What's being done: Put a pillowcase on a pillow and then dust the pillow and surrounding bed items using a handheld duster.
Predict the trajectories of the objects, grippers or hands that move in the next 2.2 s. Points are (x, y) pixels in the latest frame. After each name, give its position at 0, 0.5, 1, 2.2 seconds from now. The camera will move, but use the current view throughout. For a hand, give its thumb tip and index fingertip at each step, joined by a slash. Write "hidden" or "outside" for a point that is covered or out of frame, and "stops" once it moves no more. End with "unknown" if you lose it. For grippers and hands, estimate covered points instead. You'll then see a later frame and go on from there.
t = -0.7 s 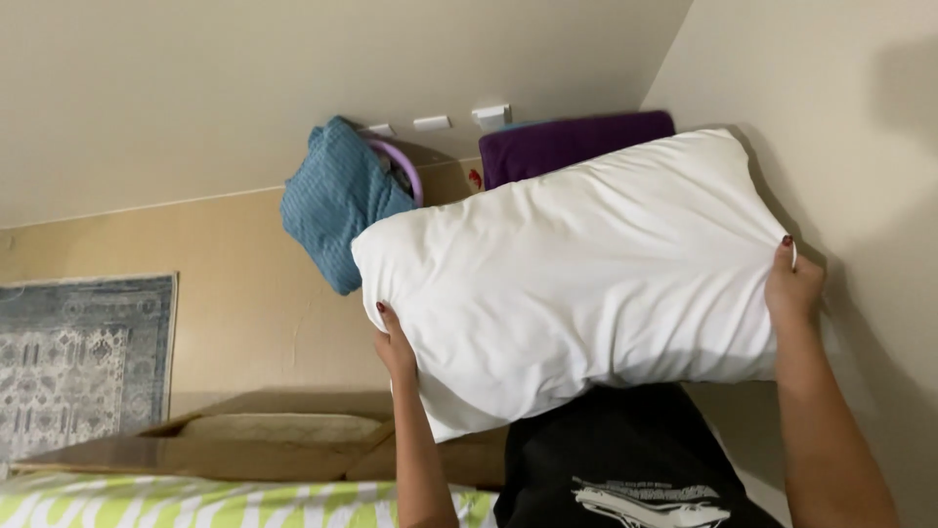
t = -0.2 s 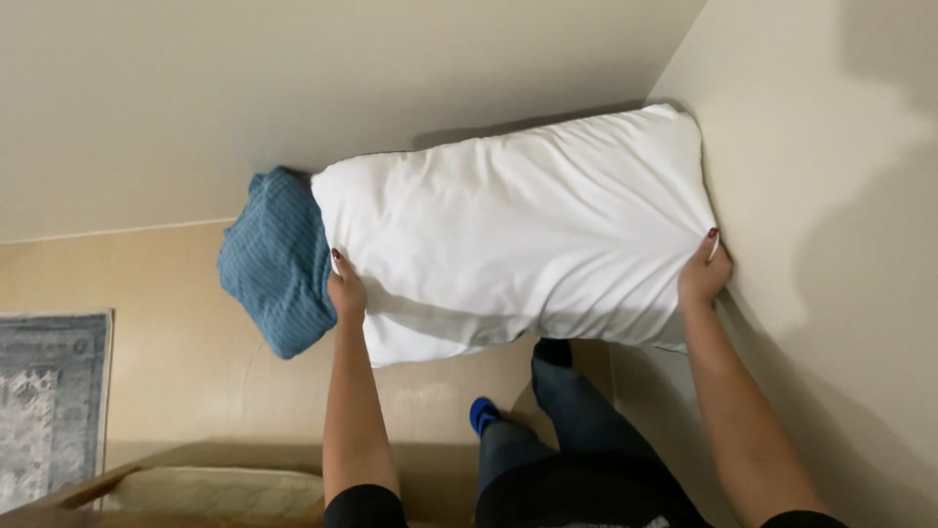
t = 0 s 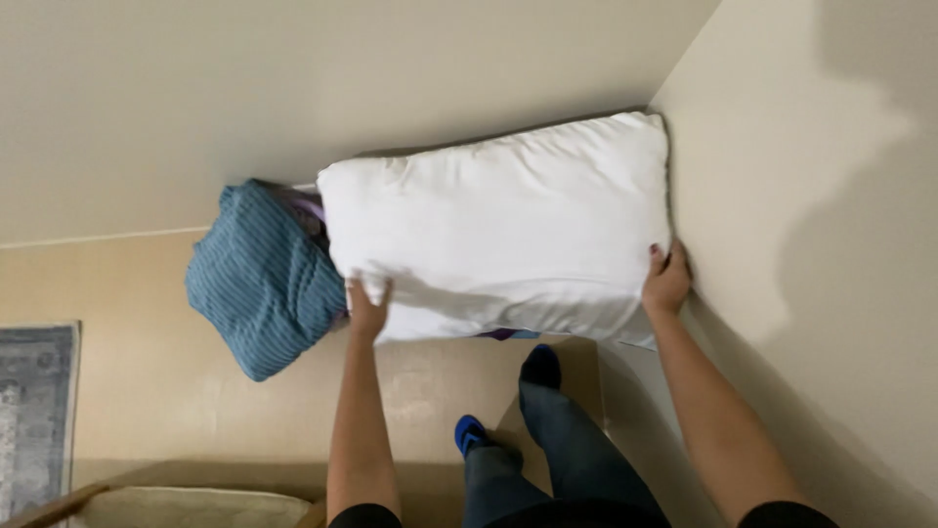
white pillow: (501, 232) (518, 189) (515, 198) (562, 163)
left hand: (393, 287)/(361, 270) (474, 264)/(442, 244) (428, 263)/(425, 267) (536, 332)/(524, 324)
right hand: (662, 250)/(672, 243) (654, 229)/(671, 228) (671, 236)/(666, 244) (656, 261)/(677, 232)

